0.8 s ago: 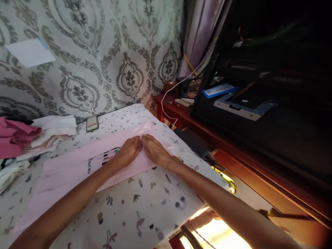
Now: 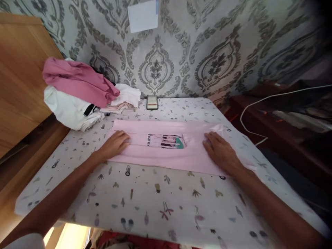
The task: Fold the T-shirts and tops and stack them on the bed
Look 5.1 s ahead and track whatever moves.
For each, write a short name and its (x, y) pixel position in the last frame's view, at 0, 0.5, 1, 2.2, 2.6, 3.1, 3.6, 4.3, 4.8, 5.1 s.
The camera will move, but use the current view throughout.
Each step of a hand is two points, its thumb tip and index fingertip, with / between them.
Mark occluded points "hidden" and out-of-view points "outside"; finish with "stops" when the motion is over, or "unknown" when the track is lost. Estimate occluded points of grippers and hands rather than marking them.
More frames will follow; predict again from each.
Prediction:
light pink T-shirt: (169, 145) (166, 145) (173, 145) (163, 143) (170, 144) (179, 146) (185, 146) (187, 147) (186, 144) (188, 143)
left hand: (130, 143)/(130, 141) (115, 143)/(115, 143) (133, 158)/(134, 141) unknown
right hand: (204, 141)/(204, 134) (199, 141)/(201, 134) (158, 151)/(156, 141) (105, 158)/(102, 155) (116, 151)/(111, 150) (150, 157)/(149, 157) (171, 160)/(165, 156) (178, 161)/(176, 161) (177, 154)/(177, 152) (178, 149)/(175, 147)

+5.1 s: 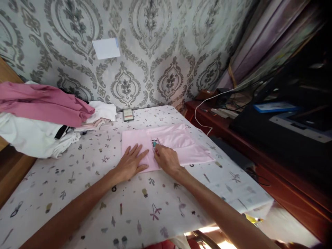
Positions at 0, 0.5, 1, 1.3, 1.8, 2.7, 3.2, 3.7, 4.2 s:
left hand: (148, 166)/(148, 151) (149, 169)/(150, 155) (143, 130)/(147, 130) (145, 131)/(147, 130) (146, 129)/(145, 128) (152, 130)/(153, 126) (151, 157)/(148, 145) (130, 129)/(131, 129) (133, 129)/(130, 130)
right hand: (155, 151)/(153, 150) (140, 137)/(141, 133) (154, 158)/(158, 161) (156, 161)/(156, 162) (157, 160)/(153, 155) (166, 155)/(161, 154) (143, 135)/(142, 133) stops

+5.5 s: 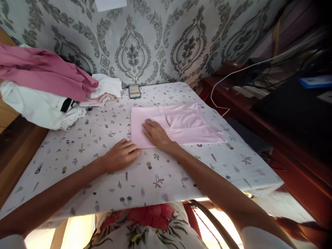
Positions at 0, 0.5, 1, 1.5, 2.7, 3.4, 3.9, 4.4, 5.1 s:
light pink T-shirt: (171, 126) (172, 126) (172, 125) (170, 125) (164, 129) (166, 134) (167, 130) stops
left hand: (137, 152)/(138, 154) (125, 156)/(133, 149) (132, 129)/(133, 128) (137, 109)/(132, 108) unknown
right hand: (144, 129)/(142, 126) (144, 129)/(142, 125) (141, 134)/(141, 133) (136, 146)/(135, 142) (158, 138)/(159, 140) (199, 136)/(203, 141) (199, 130)/(195, 124) (163, 110)/(163, 106) (159, 141)/(158, 130)

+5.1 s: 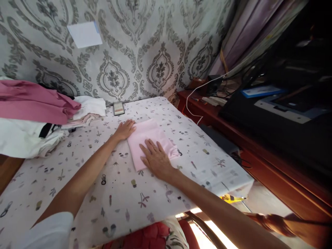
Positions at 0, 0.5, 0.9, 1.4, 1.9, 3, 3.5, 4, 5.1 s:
light pink T-shirt: (149, 142) (149, 142) (149, 142) (149, 142) (150, 144) (140, 147) (147, 105) (150, 104) (150, 104)
left hand: (135, 128)/(134, 122) (129, 131)/(134, 130) (116, 150)/(118, 156) (203, 210)/(207, 192) (130, 149)/(126, 145) (127, 150)/(124, 143) (136, 102)/(134, 97) (136, 105)/(136, 101) (144, 102)/(138, 99)
right hand: (141, 156)/(140, 145) (171, 153)/(167, 146) (174, 153)/(170, 148) (185, 147)/(178, 145) (152, 133)/(147, 129) (152, 132)/(152, 131) (163, 98)/(161, 96) (164, 100)/(163, 97) (156, 96)/(157, 95)

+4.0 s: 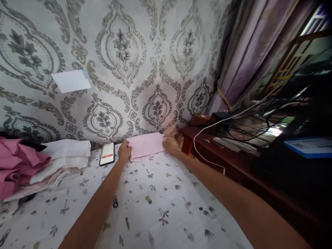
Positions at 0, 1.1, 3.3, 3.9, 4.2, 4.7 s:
light pink T-shirt: (147, 146) (147, 146) (141, 153) stops
white sleeveless top with black lettering: hidden hidden (33, 222) hidden hidden outside
left hand: (130, 148)/(129, 143) (138, 145)/(132, 140) unknown
right hand: (165, 142)/(162, 137) (154, 137)/(155, 135) (97, 189)/(110, 182) unknown

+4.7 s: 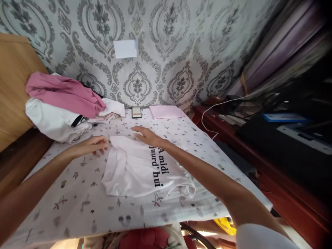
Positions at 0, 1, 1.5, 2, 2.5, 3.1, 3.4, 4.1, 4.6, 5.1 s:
white sleeveless top with black lettering: (145, 167) (143, 154) (145, 154) (145, 156) (142, 160) (140, 156) (141, 157) (143, 159) (145, 159) (134, 159)
left hand: (110, 145)/(107, 147) (113, 130)/(112, 127) (110, 175)/(121, 170) (107, 180)/(108, 182) (147, 147)/(148, 140) (114, 130)/(114, 129) (124, 136)/(125, 130) (175, 133)/(178, 132) (175, 132)/(176, 130) (150, 129)/(149, 126)
right hand: (135, 134)/(131, 130) (174, 132)/(173, 126) (180, 164)/(179, 160) (201, 163)/(191, 163) (156, 141)/(149, 137) (153, 128)/(150, 126) (160, 124)/(157, 121) (193, 160)/(197, 162) (197, 158)/(198, 158) (158, 159)/(154, 160)

